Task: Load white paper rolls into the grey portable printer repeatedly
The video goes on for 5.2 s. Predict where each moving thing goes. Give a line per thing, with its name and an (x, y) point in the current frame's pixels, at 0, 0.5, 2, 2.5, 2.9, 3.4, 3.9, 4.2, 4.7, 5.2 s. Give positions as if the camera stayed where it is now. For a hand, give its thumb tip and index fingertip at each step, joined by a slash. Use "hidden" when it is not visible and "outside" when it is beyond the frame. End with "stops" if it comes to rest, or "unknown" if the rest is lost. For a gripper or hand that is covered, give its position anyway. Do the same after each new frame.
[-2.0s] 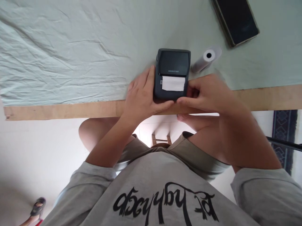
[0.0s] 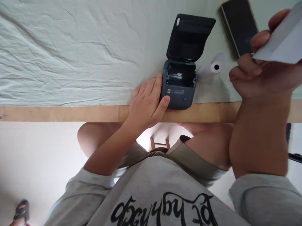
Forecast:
thin white paper roll with wide black core: (211, 70) (251, 60) (250, 55) stops
thick white paper roll with narrow core: (211, 69) (211, 69) (208, 72) (204, 74) (205, 73) (218, 66) (211, 60) (194, 61) (179, 72) (179, 73)

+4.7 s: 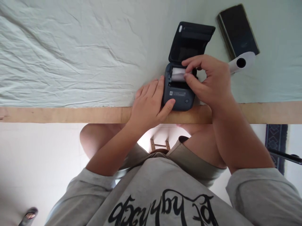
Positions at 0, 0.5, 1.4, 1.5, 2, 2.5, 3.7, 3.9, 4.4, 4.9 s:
thick white paper roll with narrow core: (181, 75) (181, 76) (181, 82) (181, 83) (182, 83) (183, 93) stops
left hand: (175, 99)/(164, 78) (175, 98)/(164, 78) (173, 93)/(165, 77) (174, 92)/(165, 77) (174, 95)/(166, 76) (174, 97)/(166, 76) (180, 102)/(174, 77) (180, 102)/(174, 78) (180, 103)/(172, 76) (179, 108)/(167, 77)
right hand: (181, 75)/(184, 73) (182, 75)/(186, 72) (189, 88)/(182, 95) (188, 91)/(182, 97) (191, 92)/(190, 93) (208, 62)/(215, 34) (181, 80)/(179, 66) stops

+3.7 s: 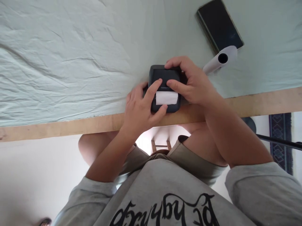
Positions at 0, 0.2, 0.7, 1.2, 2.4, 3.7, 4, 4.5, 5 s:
thick white paper roll with narrow core: (167, 97) (167, 97) (167, 97) (167, 97) (167, 97) (167, 97) (167, 97) (167, 97) (165, 82)
left hand: (168, 105)/(160, 80) (167, 105)/(160, 81) (168, 106)/(158, 80) (168, 111)/(153, 81) (167, 117)/(152, 80) (170, 115)/(150, 83) (169, 115)/(148, 81) (163, 103)/(153, 79) (163, 103)/(152, 80)
right hand: (166, 83)/(163, 69) (166, 83)/(162, 69) (166, 82)/(162, 71) (164, 83)/(163, 71) (163, 82)/(162, 70) (174, 118)/(169, 55) (174, 110)/(168, 59) (173, 84)/(175, 59) (170, 72)/(168, 72)

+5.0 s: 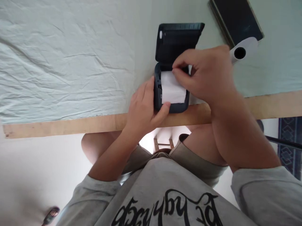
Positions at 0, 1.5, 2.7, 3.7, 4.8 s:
thin white paper roll with wide black core: (239, 53) (239, 53) (236, 56) (237, 57) (274, 17)
thick white paper roll with narrow core: (172, 80) (227, 70) (211, 79) stops
left hand: (170, 103)/(158, 77) (168, 111)/(161, 77) (169, 109)/(161, 75) (166, 108)/(162, 75) (167, 108)/(160, 76)
right hand: (178, 69)/(176, 69) (200, 81)/(215, 65) (232, 67)/(237, 53) (226, 67)/(231, 44) (240, 52)/outside

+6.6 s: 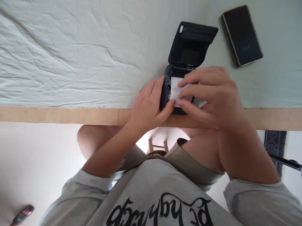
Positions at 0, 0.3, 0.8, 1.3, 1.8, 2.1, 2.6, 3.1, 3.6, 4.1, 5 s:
thin white paper roll with wide black core: (180, 87) (182, 99) (182, 99) (182, 99) (182, 99) (182, 99) (182, 99) (182, 99) (182, 99) (182, 99) (179, 83)
left hand: (177, 100)/(167, 78) (175, 103)/(167, 79) (174, 104)/(167, 78) (178, 104)/(171, 73) (180, 105)/(174, 79) (178, 108)/(167, 78) (180, 116)/(165, 79) (182, 116)/(164, 79) (180, 115)/(166, 79) (174, 102)/(165, 77) (172, 101)/(165, 76)
right hand: (179, 97)/(180, 101) (203, 74)/(206, 48) (248, 51)/(241, 33) (198, 103)/(186, 80) (191, 104)/(183, 81) (204, 91)/(198, 77) (178, 110)/(190, 68) (179, 113)/(189, 64) (177, 109)/(184, 65) (193, 88)/(194, 65) (186, 76)/(175, 74)

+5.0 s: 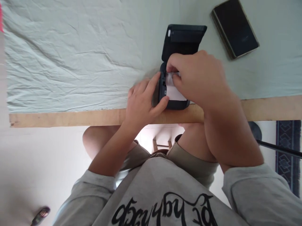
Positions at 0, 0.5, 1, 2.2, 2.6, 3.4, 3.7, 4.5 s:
thin white paper roll with wide black core: (173, 80) (174, 78) (300, 28) (237, 58) stops
thick white paper roll with narrow core: (212, 77) (212, 77) (212, 77) (212, 77) (210, 77) (201, 79) (206, 62) (176, 83)
left hand: (169, 98)/(160, 74) (162, 94)/(159, 75) (160, 94)/(158, 77) (161, 92)/(160, 78) (161, 92)/(159, 78) (163, 92)/(160, 79) (168, 96)/(160, 79) (165, 95)/(160, 80)
right hand: (179, 72)/(169, 72) (175, 78)/(174, 74) outside unknown

